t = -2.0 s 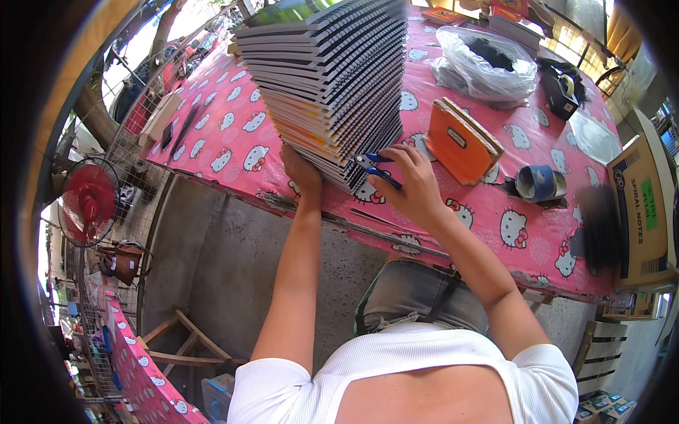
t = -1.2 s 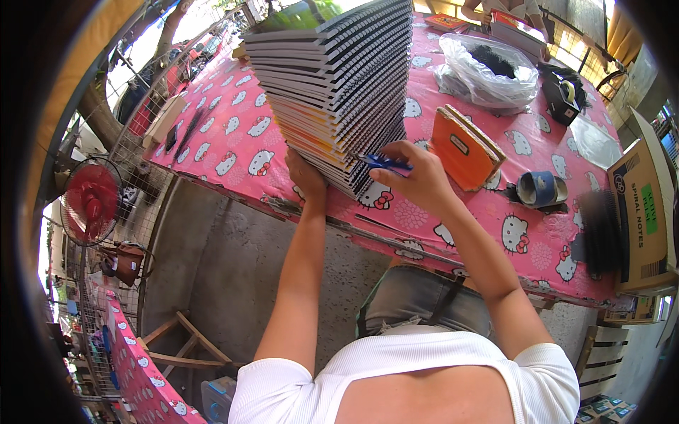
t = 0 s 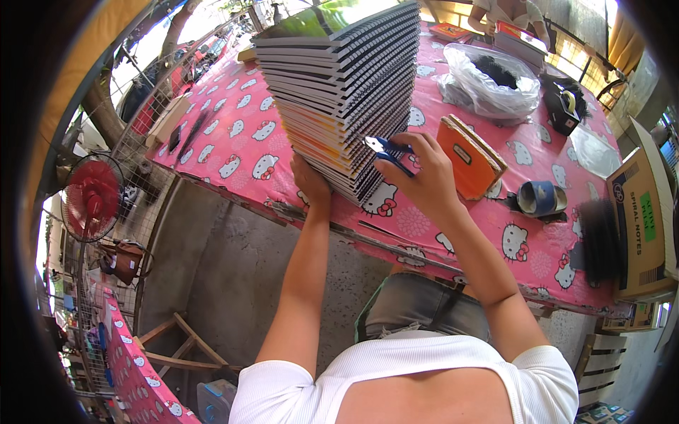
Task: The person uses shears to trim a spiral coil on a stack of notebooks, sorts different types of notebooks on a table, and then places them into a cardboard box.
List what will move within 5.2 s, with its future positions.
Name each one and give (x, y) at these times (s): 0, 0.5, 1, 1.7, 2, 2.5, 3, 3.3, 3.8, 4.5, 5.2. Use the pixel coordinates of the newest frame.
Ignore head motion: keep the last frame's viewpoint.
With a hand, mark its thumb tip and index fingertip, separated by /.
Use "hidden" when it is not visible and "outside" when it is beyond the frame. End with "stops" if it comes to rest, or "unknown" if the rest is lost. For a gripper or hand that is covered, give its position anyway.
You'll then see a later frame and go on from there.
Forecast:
blue-handled cutting pliers: (388, 152) (371, 168) (402, 166) (385, 165) (393, 164) (378, 167) (384, 183) (384, 178) (388, 182) (384, 192) (388, 192)
right hand: (378, 165)/(395, 142) (375, 147)/(370, 162) (388, 174)/(393, 157) (380, 161)/(383, 156) (384, 175)/(393, 152) (381, 176)/(387, 167) (381, 171)/(383, 174) (381, 184)/(393, 164) (383, 191)/(393, 175) (383, 177)/(385, 185) (382, 197)/(388, 184)

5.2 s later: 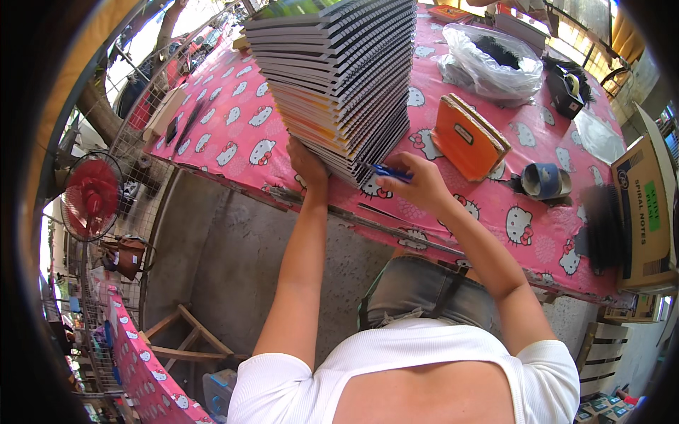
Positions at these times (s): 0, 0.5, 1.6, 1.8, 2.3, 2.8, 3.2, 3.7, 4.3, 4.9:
blue-handled cutting pliers: (389, 173) (385, 183) (387, 187) (393, 179) (390, 191) (391, 182) (392, 179) (385, 178) stops
right hand: (383, 178)/(389, 164) (381, 175)/(386, 177) (379, 176)/(387, 174) (385, 186)/(393, 173) (381, 175)/(390, 184) (384, 193)/(395, 177) (385, 192)/(394, 171) (384, 189)/(392, 165) (384, 188)/(392, 163) (383, 191)/(391, 171)

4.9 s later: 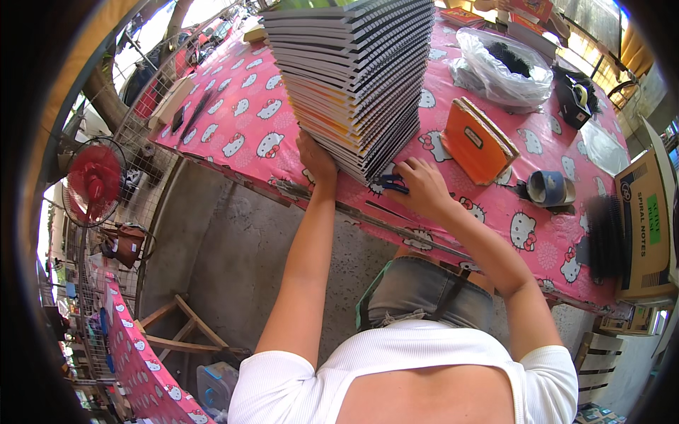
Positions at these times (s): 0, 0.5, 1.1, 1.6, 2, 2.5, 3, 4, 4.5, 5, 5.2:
blue-handled cutting pliers: (390, 182) (398, 184) (391, 188) (391, 188) (396, 184) (405, 187) (494, 222) (558, 244) (561, 245) (563, 243) (567, 241)
left hand: (301, 131)/(312, 127) (301, 131)/(311, 128) (301, 130)/(312, 127) (302, 130)/(312, 127) (301, 130)/(311, 127) (302, 129)/(315, 129) (314, 156)/(300, 145) (316, 195)/(298, 182) (320, 200)/(301, 188) (308, 182)/(289, 173) (322, 171)/(301, 160)
right hand: (389, 191)/(397, 172) (394, 196)/(403, 171) (392, 189)/(406, 183) (393, 187)/(406, 180) (396, 198)/(403, 178) (388, 178)/(394, 179) (495, 230)/(503, 209) (553, 253)/(564, 233) (556, 253)/(567, 233) (559, 247)/(569, 226) (561, 246)/(570, 225)

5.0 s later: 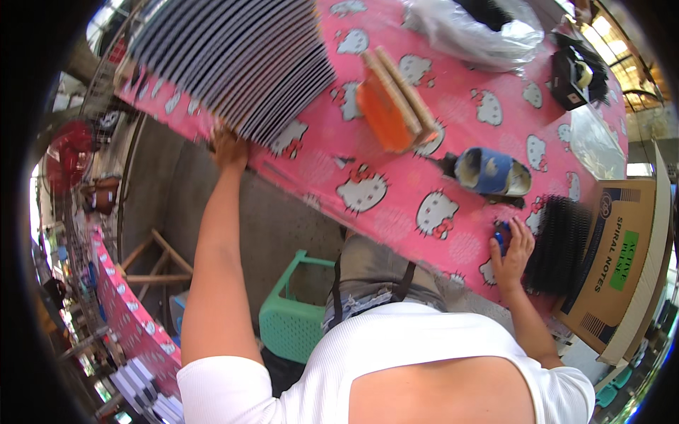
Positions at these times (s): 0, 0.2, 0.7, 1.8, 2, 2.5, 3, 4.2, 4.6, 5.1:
stack of black Savage spiral notebooks: (202, 37) (202, 37) (202, 37) (202, 37) (202, 37) (202, 37) (202, 37) (202, 37) (202, 37) outside
left hand: (241, 129)/(226, 120) (248, 121)/(231, 110) (256, 108)/(237, 98) (253, 119)/(239, 110) (249, 122)/(228, 118) (249, 140)/(231, 137) (253, 143)/(236, 142) (264, 149)/(238, 145) (169, 102)/(162, 97) outside

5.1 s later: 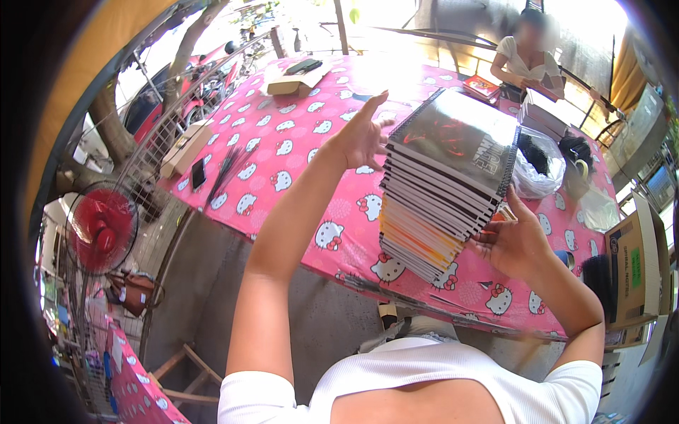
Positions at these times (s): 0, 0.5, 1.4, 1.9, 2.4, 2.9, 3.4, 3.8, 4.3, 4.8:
stack of black Savage spiral notebooks: (451, 154) (416, 159) (316, 181) (323, 194) (322, 207) (350, 126) (378, 85) (371, 88) stops
stack of orange Gymnastics spiral notebooks: (429, 228) (429, 228) (429, 228) (429, 228) (429, 228) (429, 228) (429, 228) (429, 228) (429, 228) (444, 198)
left hand: (388, 94)/(399, 124) (392, 121)/(408, 136) (280, 203)/(311, 173) (278, 215)/(301, 168) (291, 226)/(295, 174) (335, 124)/(347, 112) (373, 79)/(376, 86) (363, 73)/(353, 83) (366, 127)/(372, 136) (423, 179)/(435, 197)
right hand: (512, 184)/(474, 218) (470, 195)/(408, 227) (314, 221)/(351, 188) (326, 250)/(341, 211) (320, 246)/(318, 216) (362, 139)/(378, 131) (392, 81)/(388, 85) (394, 60)/(416, 74) (491, 151)/(518, 145) (504, 240)/(465, 241)

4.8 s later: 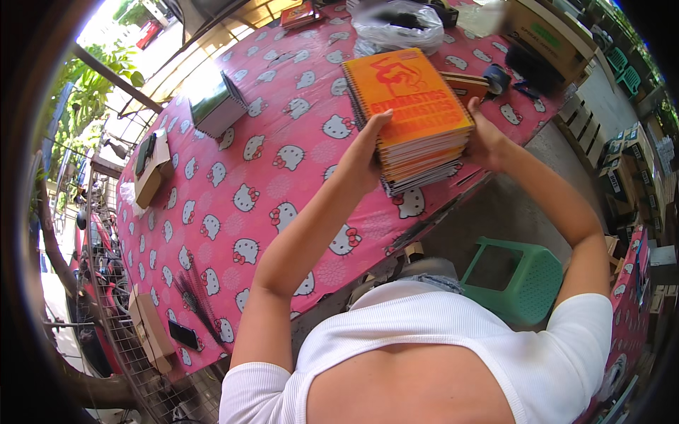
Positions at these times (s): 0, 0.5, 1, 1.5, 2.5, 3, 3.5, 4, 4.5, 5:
stack of orange Gymnastics spiral notebooks: (406, 108) (414, 98) (418, 100) (392, 147) (312, 213) (267, 197) (215, 204) (214, 206) (216, 213) (245, 148)
left hand: (386, 108)/(394, 116) (404, 107)/(408, 118) (390, 89)/(400, 98) (363, 162)/(360, 136) (310, 262)/(267, 221) (257, 212)/(237, 185) (206, 211)/(214, 206) (202, 214)/(214, 207) (203, 224)/(204, 213) (229, 153)/(234, 151)
right hand: (475, 96)/(440, 125) (468, 84)/(439, 113) (439, 70)/(420, 87) (435, 153)/(432, 80) (358, 251)/(334, 226) (288, 199)/(286, 175) (222, 188)/(231, 186) (220, 176)/(232, 192) (224, 190)/(245, 182) (262, 130)/(276, 117)

